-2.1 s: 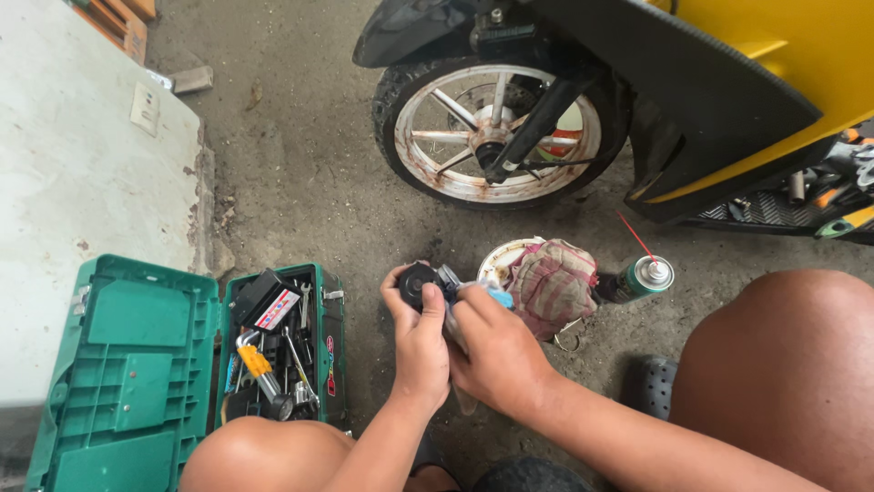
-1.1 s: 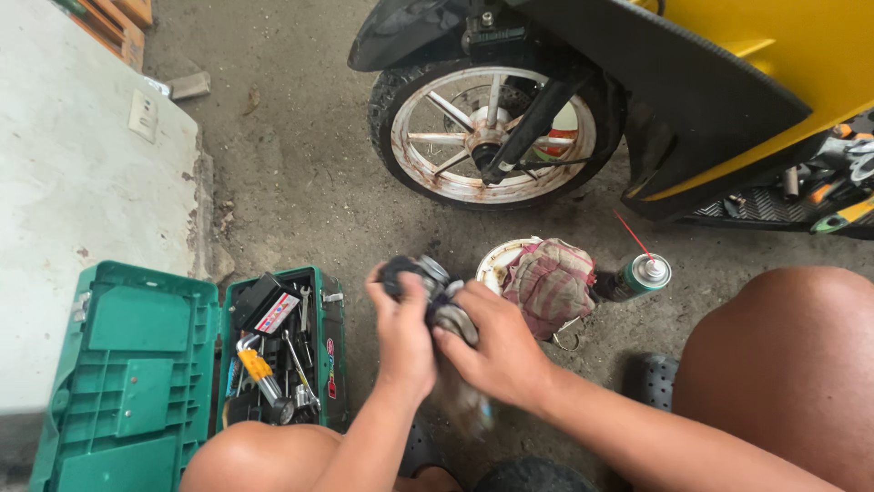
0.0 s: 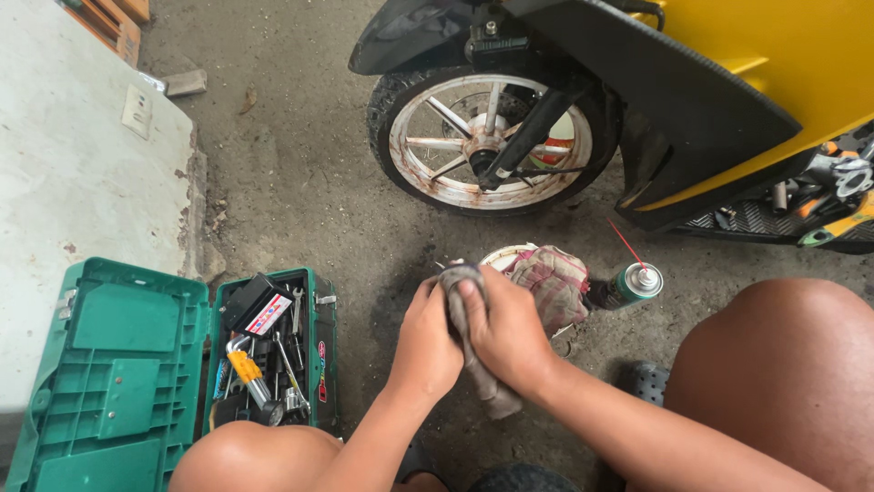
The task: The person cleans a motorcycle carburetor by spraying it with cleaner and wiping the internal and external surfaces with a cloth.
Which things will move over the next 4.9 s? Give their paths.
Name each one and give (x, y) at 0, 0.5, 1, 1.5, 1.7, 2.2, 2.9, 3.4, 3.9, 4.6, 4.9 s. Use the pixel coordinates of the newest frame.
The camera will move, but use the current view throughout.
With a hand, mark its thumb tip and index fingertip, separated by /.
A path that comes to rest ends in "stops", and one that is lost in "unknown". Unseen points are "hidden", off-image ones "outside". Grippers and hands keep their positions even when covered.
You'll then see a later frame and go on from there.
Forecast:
metal and black carburetor: (442, 290) (453, 301) (445, 309) (452, 310) (420, 287) (439, 285) (446, 289) (450, 290) (450, 310) (439, 305) (431, 311)
grey and multicolored patchwork rag: (475, 342) (503, 313) (472, 369) (497, 341) (516, 322) (486, 398) (512, 381) (511, 362) (507, 364) (479, 370) (475, 376)
left hand: (466, 308)/(458, 277) (452, 321)/(453, 273) (442, 325)/(454, 275) (446, 324)/(456, 277) (452, 302)/(427, 262) (380, 274)/(419, 249) (404, 270)/(400, 273) (405, 274)/(398, 267) (412, 283)/(428, 330) (399, 283)/(400, 319) (388, 283)/(386, 329)
right hand: (463, 284)/(461, 277) (505, 222)/(512, 226) (454, 303)/(474, 295) (471, 263)/(491, 262) (507, 223)/(498, 244) (434, 342)/(446, 258) (446, 323)/(437, 267) (452, 329)/(442, 264) (455, 345)/(440, 290) (433, 342)/(428, 269) (425, 347)/(421, 300)

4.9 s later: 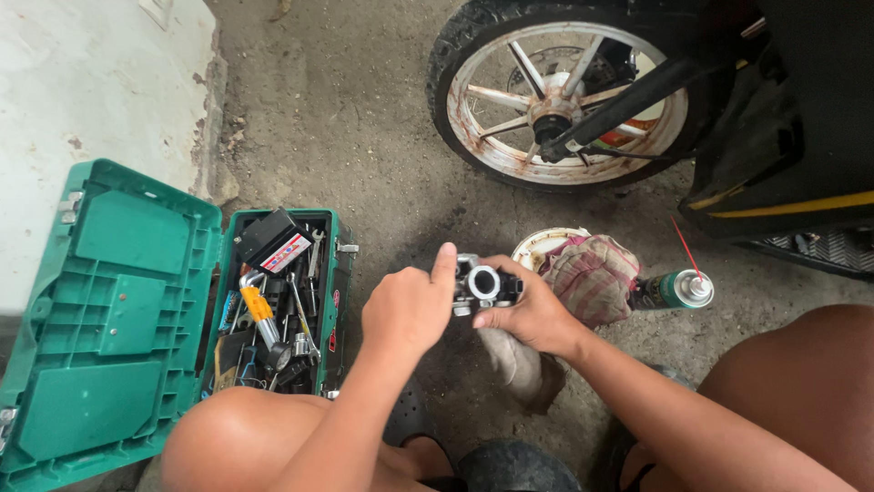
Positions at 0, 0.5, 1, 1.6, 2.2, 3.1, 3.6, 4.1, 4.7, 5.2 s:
metal and black carburetor: (483, 286) (471, 292) (464, 282) (481, 271) (463, 279) (489, 259) (494, 258) (476, 243) (472, 250) (469, 255)
grey and multicolored patchwork rag: (523, 365) (521, 369) (537, 366) (547, 351) (547, 358) (555, 341) (548, 340) (553, 340) (538, 322) (532, 339)
left hand: (445, 248)/(428, 296) (436, 250)/(431, 319) (463, 265)/(440, 235) (458, 248)/(454, 257) (433, 244)/(440, 275) (465, 274)/(459, 233) (470, 269)/(464, 228) (443, 230)/(443, 200) (430, 223)/(434, 213) (429, 224)/(436, 212)
right hand: (473, 325)/(470, 271) (466, 327)/(459, 284) (487, 279)/(470, 304) (504, 241)/(476, 261) (500, 241)/(458, 257) (516, 222)/(486, 252) (527, 221)/(494, 265) (500, 268)/(498, 210) (457, 287)/(494, 214) (451, 295)/(479, 225)

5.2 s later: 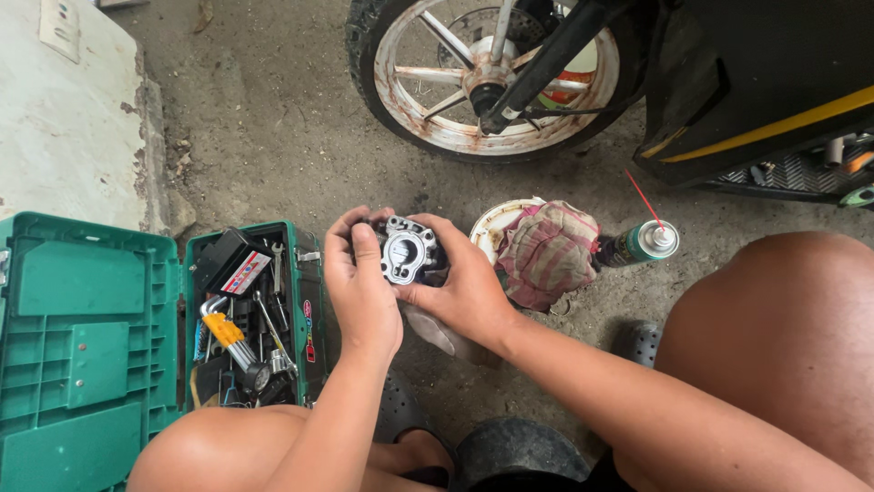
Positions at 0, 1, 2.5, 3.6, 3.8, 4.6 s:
metal and black carburetor: (406, 251) (355, 249) (299, 183) (346, 197) (352, 206) (360, 216)
grey and multicolored patchwork rag: (440, 333) (544, 265) stops
green spray can with red straw: (645, 243) (643, 247) (482, 278) (408, 274) (410, 273) (411, 283)
left hand: (358, 228)/(366, 214) (321, 219)/(316, 204) (285, 147)/(284, 133) (355, 181)/(357, 172) (363, 187)/(367, 180) (365, 192)/(373, 190)
right hand: (394, 295)/(410, 220) (623, 236)/(689, 205) (461, 256)/(468, 178) (394, 283)/(386, 224) (397, 286)/(389, 227) (397, 299)/(386, 244)

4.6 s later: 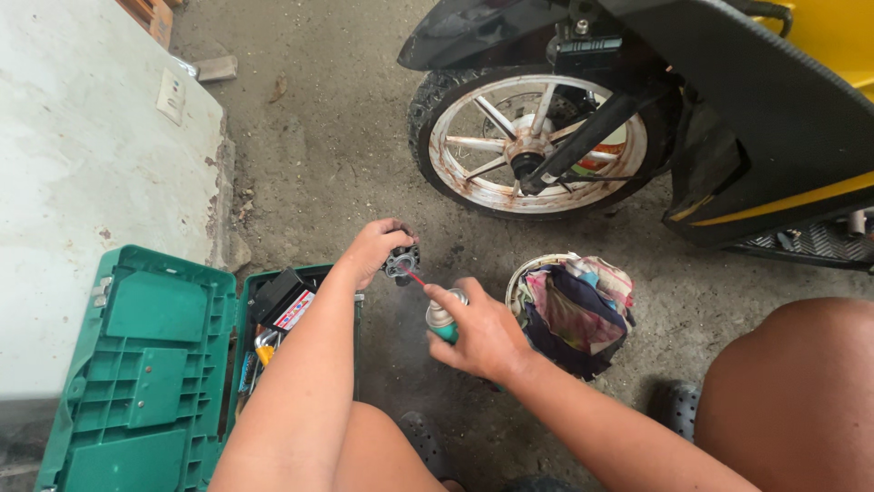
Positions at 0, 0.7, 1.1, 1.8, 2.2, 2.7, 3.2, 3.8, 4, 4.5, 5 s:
metal and black carburetor: (402, 260) (385, 252) (372, 259) (401, 237) (412, 250) (410, 256) (395, 231) (398, 243) (396, 250) stops
grey and multicolored patchwork rag: (575, 313) (575, 313) (575, 313) (575, 313) (575, 313) (575, 313) (575, 313) (575, 313) (575, 313) (575, 313) (568, 332)
green spray can with red straw: (453, 325) (478, 324) (476, 332) (466, 326) (462, 327) (464, 336) (622, 286) (657, 300) (655, 307) (673, 312) (671, 307)
left hand: (408, 238)/(415, 237) (408, 242)/(398, 231) (383, 221)/(356, 237) (377, 202)/(396, 222) (391, 211)/(407, 234) (405, 219)/(400, 246) (404, 218)/(366, 221) (395, 226)/(367, 231) (395, 231)/(372, 239) stops
right hand: (434, 339)/(428, 288) (453, 326)/(458, 270) (450, 332)/(452, 276) (441, 327)/(449, 268) (442, 331)/(442, 278) (444, 342)/(444, 288) (589, 268)/(618, 197) (643, 308)/(677, 259) (642, 318)/(680, 268) (660, 315)/(713, 273) (553, 325)/(548, 302)

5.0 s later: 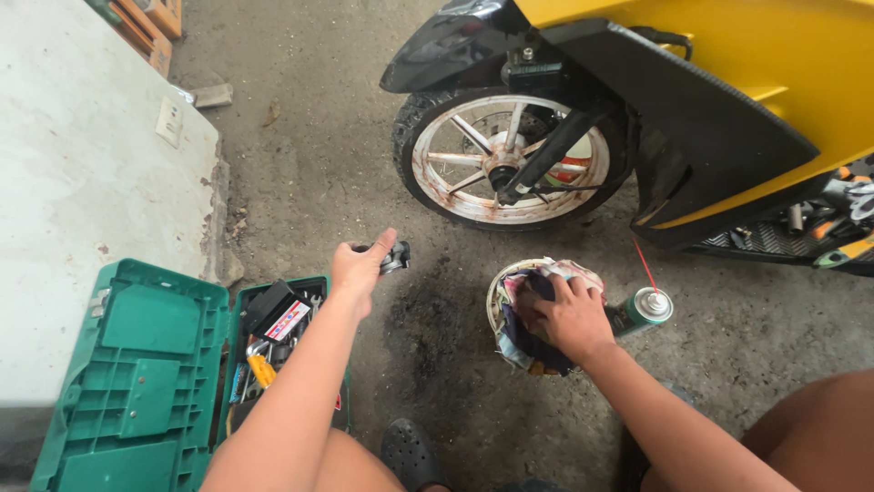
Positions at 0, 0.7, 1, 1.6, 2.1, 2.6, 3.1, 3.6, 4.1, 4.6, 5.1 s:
metal and black carburetor: (391, 256) (418, 252) (451, 262) (449, 252) (445, 238) (439, 233) (457, 237) (461, 251) (472, 290) stops
grey and multicolored patchwork rag: (546, 318) (498, 253) (460, 275) (475, 259) (477, 257) (478, 239) (507, 236) (504, 221) (492, 279) (502, 275) (494, 264)
left hand: (392, 232)/(371, 246) (407, 225)/(393, 235) (444, 233)/(422, 232) (448, 225)/(420, 214) (454, 228)/(410, 197) (470, 251)/(399, 178) (489, 274)/(431, 174) (487, 292)/(443, 184) (482, 312)/(470, 197) (489, 327)/(474, 210) (490, 316)/(466, 197)
right hand: (541, 323)/(537, 302) (529, 231)/(534, 221) (467, 259)/(468, 236) (477, 253)/(463, 223) (487, 247)/(471, 232) (497, 241)/(486, 223) (526, 238)/(504, 216) (518, 217)/(519, 199) (471, 266)/(491, 245) (488, 250)/(506, 236) (481, 270)/(474, 252)

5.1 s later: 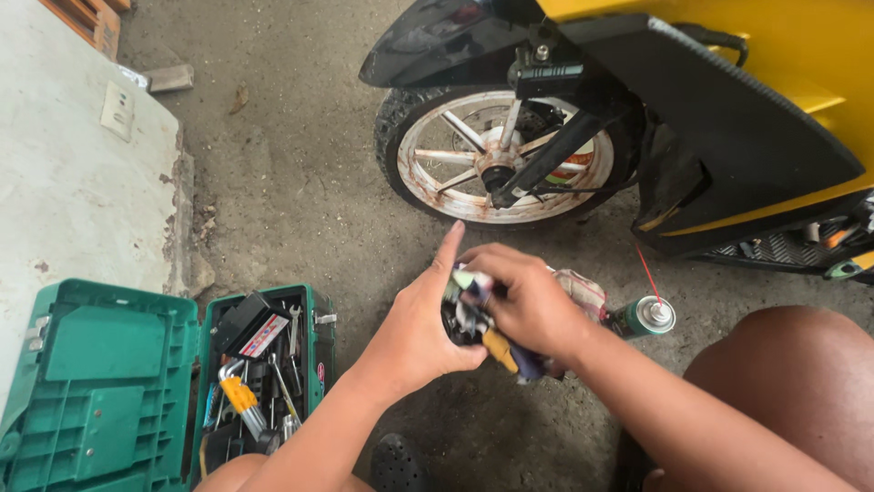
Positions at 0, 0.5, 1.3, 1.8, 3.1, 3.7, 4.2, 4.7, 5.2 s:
metal and black carburetor: (462, 320) (452, 320) (463, 318) (461, 301) (425, 273) (434, 317) (436, 297) (436, 299) (447, 318)
grey and multicolored patchwork rag: (497, 328) (486, 327) (493, 310) (511, 303) (470, 300) (455, 317) (465, 330) (468, 342) (496, 371)
left hand: (485, 353)/(455, 219) (478, 356)/(462, 219) (489, 352)/(460, 224) (491, 341)/(444, 216) (401, 249)/(434, 246) (416, 257)/(451, 266) (421, 265)/(447, 275) stops
right hand: (472, 297)/(465, 278) (476, 296)/(464, 266) (481, 260)/(479, 257) (486, 259)/(495, 265) (465, 285)/(470, 250) (464, 319)/(442, 293) (467, 311)/(458, 289) (467, 318)/(446, 295) (478, 325)/(453, 301)

